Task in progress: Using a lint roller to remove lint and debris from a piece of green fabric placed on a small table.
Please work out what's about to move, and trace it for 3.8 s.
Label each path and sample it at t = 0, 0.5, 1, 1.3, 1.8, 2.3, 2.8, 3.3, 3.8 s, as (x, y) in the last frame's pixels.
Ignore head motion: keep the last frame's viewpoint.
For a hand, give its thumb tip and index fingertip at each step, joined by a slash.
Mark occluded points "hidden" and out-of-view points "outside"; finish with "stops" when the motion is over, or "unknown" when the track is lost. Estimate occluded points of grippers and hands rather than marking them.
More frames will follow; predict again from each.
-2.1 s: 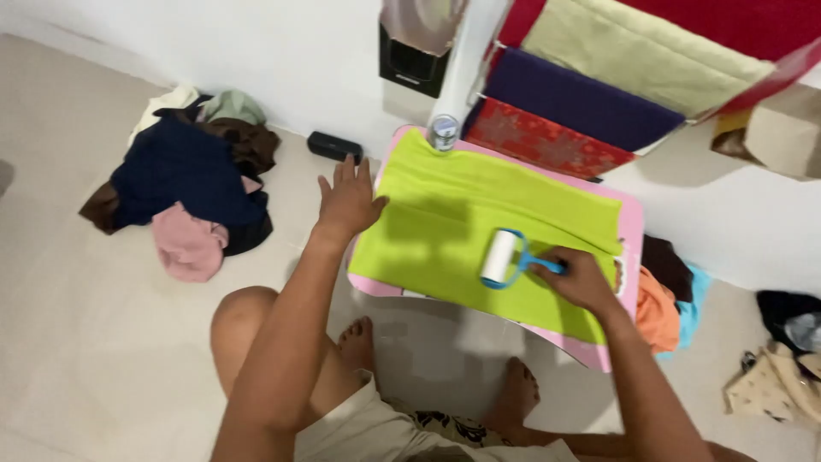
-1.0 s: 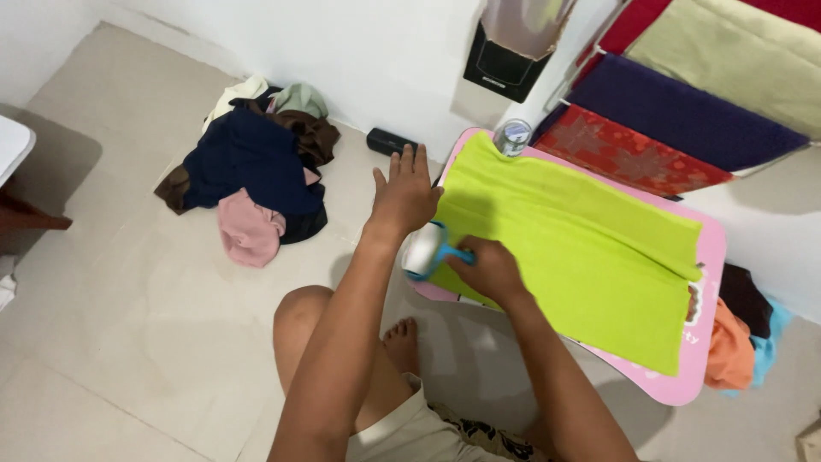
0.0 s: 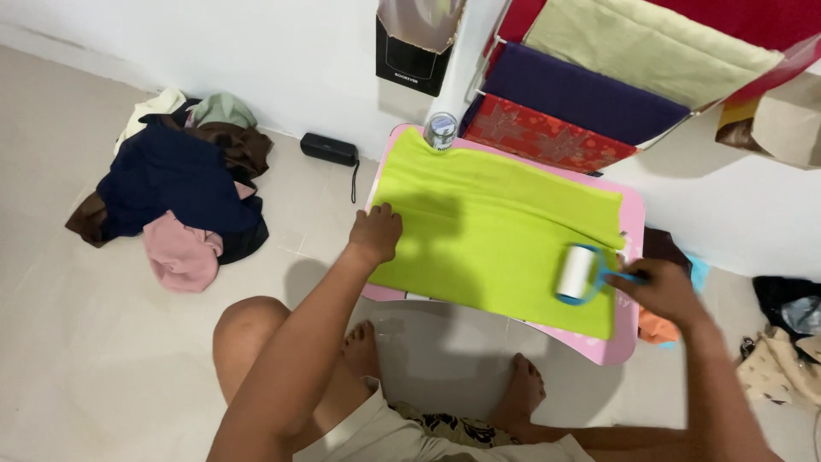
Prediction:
blue lint roller: (591, 275) (503, 274) (564, 269) (526, 253) (572, 264) (386, 219) (435, 270) (376, 251) (519, 254)
left hand: (383, 244)/(391, 228) (375, 259)/(388, 223) (378, 265)/(390, 222) (378, 265)/(390, 221) (397, 226)/(385, 212) (379, 197)/(363, 163) (368, 197)/(354, 160) (374, 212)/(377, 202) (378, 241)/(391, 228)
right hand: (607, 278)/(620, 283) (522, 281)/(529, 277) (584, 273)/(590, 270) (544, 258)/(551, 254) (591, 273)/(601, 272) (403, 223)/(407, 212) (454, 280)/(454, 265) (387, 252)/(393, 240) (540, 259)/(544, 253)

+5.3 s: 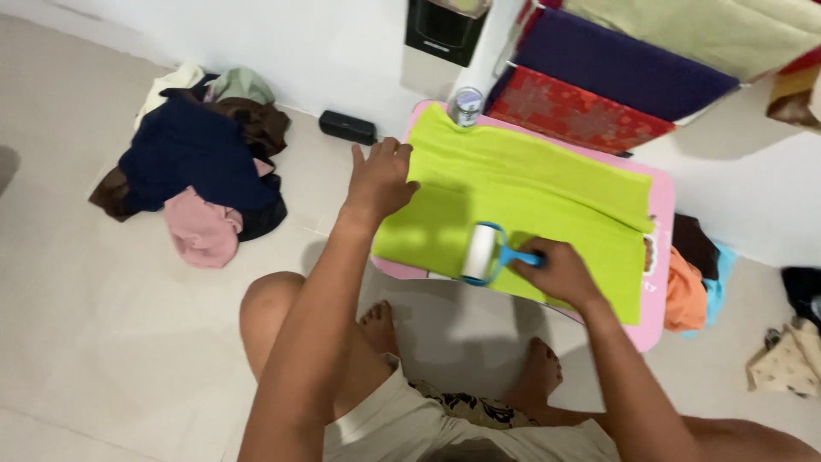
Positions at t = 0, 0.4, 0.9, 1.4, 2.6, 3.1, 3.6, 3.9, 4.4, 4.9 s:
blue lint roller: (493, 254) (390, 227) (424, 206) (531, 226) (653, 285) (448, 225) (447, 241) (419, 239) (468, 219) (434, 205)
left hand: (413, 186)/(407, 151) (398, 176)/(387, 145) (399, 196)/(403, 188) (391, 217)/(402, 202) (401, 219)/(397, 200) (401, 174)/(384, 143) (388, 176)/(373, 147) (383, 168)/(376, 147) (400, 194)/(399, 185) (394, 209)/(400, 194)
right hand: (513, 266)/(518, 254) (404, 231)/(412, 224) (439, 215)/(448, 207) (549, 232)/(556, 227) (668, 300)/(679, 297) (461, 233)/(473, 228) (463, 252)/(474, 246) (435, 250)/(447, 244) (489, 230)/(496, 223) (451, 212)/(457, 206)

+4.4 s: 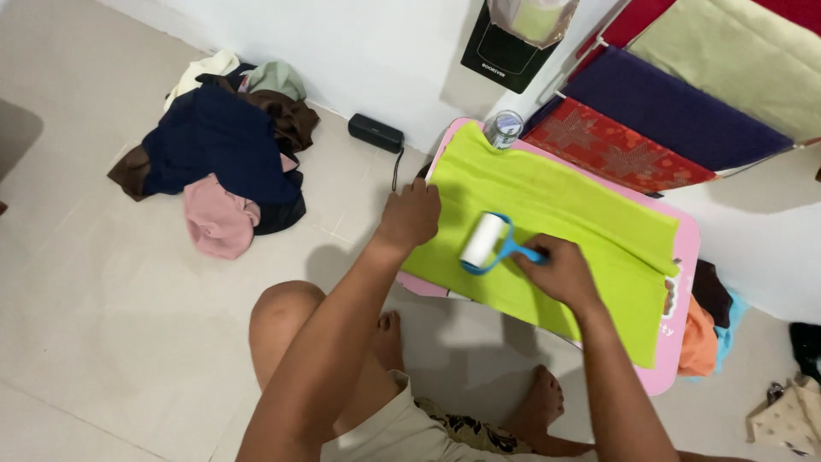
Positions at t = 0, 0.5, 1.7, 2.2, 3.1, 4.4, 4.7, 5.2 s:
blue lint roller: (495, 244) (462, 225) (542, 277) (611, 309) (473, 231) (576, 288) (667, 342) (524, 271)
left hand: (427, 210)/(427, 201) (418, 224)/(425, 209) (407, 229)/(412, 194) (413, 218)/(409, 180) (427, 207)/(431, 202) (443, 244)/(436, 224) (442, 242)/(434, 226) (444, 196)/(430, 176)
right hand: (516, 259)/(523, 251) (479, 236)/(485, 229) (561, 289)/(566, 284) (635, 323)/(639, 317) (488, 239)/(496, 236) (596, 300)/(601, 302) (690, 353)/(692, 364) (542, 284)/(548, 278)

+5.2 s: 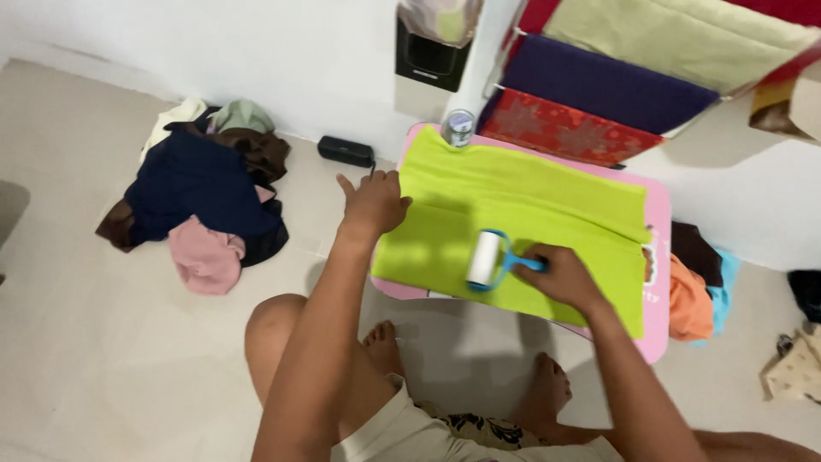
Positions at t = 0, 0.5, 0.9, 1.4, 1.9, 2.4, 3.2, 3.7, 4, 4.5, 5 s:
blue lint roller: (496, 259) (400, 227) (410, 262) (477, 254) (408, 217) (471, 232) (537, 265) (401, 243) (496, 269) (661, 319) (623, 272)
left hand: (405, 199)/(391, 182) (387, 195)/(372, 179) (389, 196)/(375, 175) (387, 194)/(373, 168) (380, 187)/(367, 164) (391, 231)/(400, 217) (390, 219)/(387, 195) (390, 211)/(392, 197) (390, 236)/(400, 204) (391, 239)/(391, 205) (433, 250)/(422, 220)
right hand: (515, 270)/(521, 263) (412, 234)/(420, 228) (420, 273)/(429, 261) (492, 267)/(497, 257) (419, 226)/(428, 220) (488, 238)/(492, 230) (557, 275)/(560, 263) (414, 248)/(420, 242) (517, 278)/(519, 269) (692, 328)/(695, 339) (653, 282)/(656, 287)

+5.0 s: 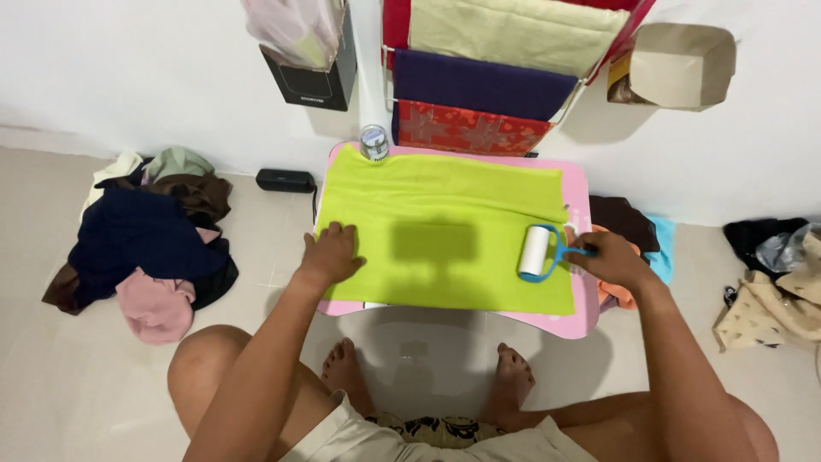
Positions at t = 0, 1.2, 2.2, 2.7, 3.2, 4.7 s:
blue lint roller: (548, 252) (671, 103) (677, 114) stops
left hand: (363, 259)/(351, 233) (392, 328)/(394, 298) (387, 326)/(386, 318) (343, 256)/(350, 233) (333, 251)/(335, 240) (323, 239)/(321, 237)
right hand: (566, 255)/(573, 260) (664, 135)/(675, 124) (515, 350)/(508, 308) (542, 280)/(542, 252) (560, 278)/(561, 268) (567, 263)/(566, 256)

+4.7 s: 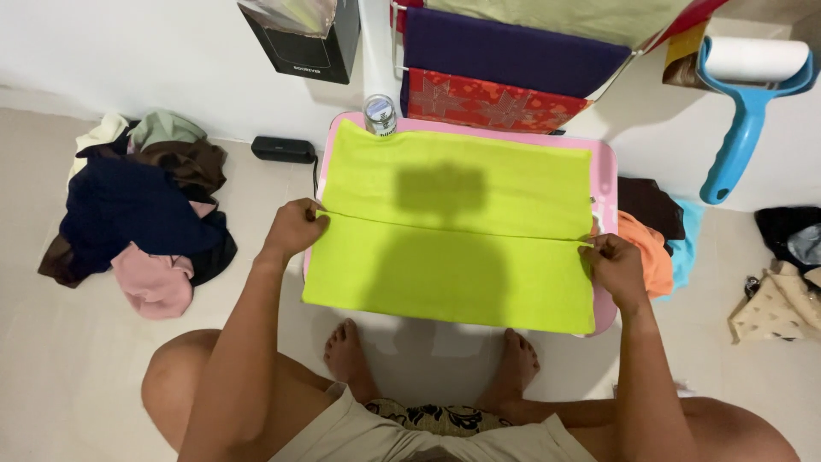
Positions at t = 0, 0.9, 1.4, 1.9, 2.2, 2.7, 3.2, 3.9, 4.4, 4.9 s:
left hand: (325, 221)/(323, 218) (342, 222)/(340, 204) (335, 219)/(333, 214) (322, 222)/(323, 216) (323, 208)/(324, 199) (324, 213)/(316, 185) (377, 249)/(369, 222) (388, 256)/(380, 221) (418, 278)/(412, 237) (445, 311)/(433, 262)
right hand: (588, 254)/(588, 247) (571, 249)/(578, 235) (576, 255)/(582, 247) (590, 259)/(594, 252) (587, 236)/(597, 228) (582, 241)/(594, 225) (533, 256)/(546, 232) (523, 255)/(543, 224) (485, 275)/(503, 234) (487, 326)/(514, 274)

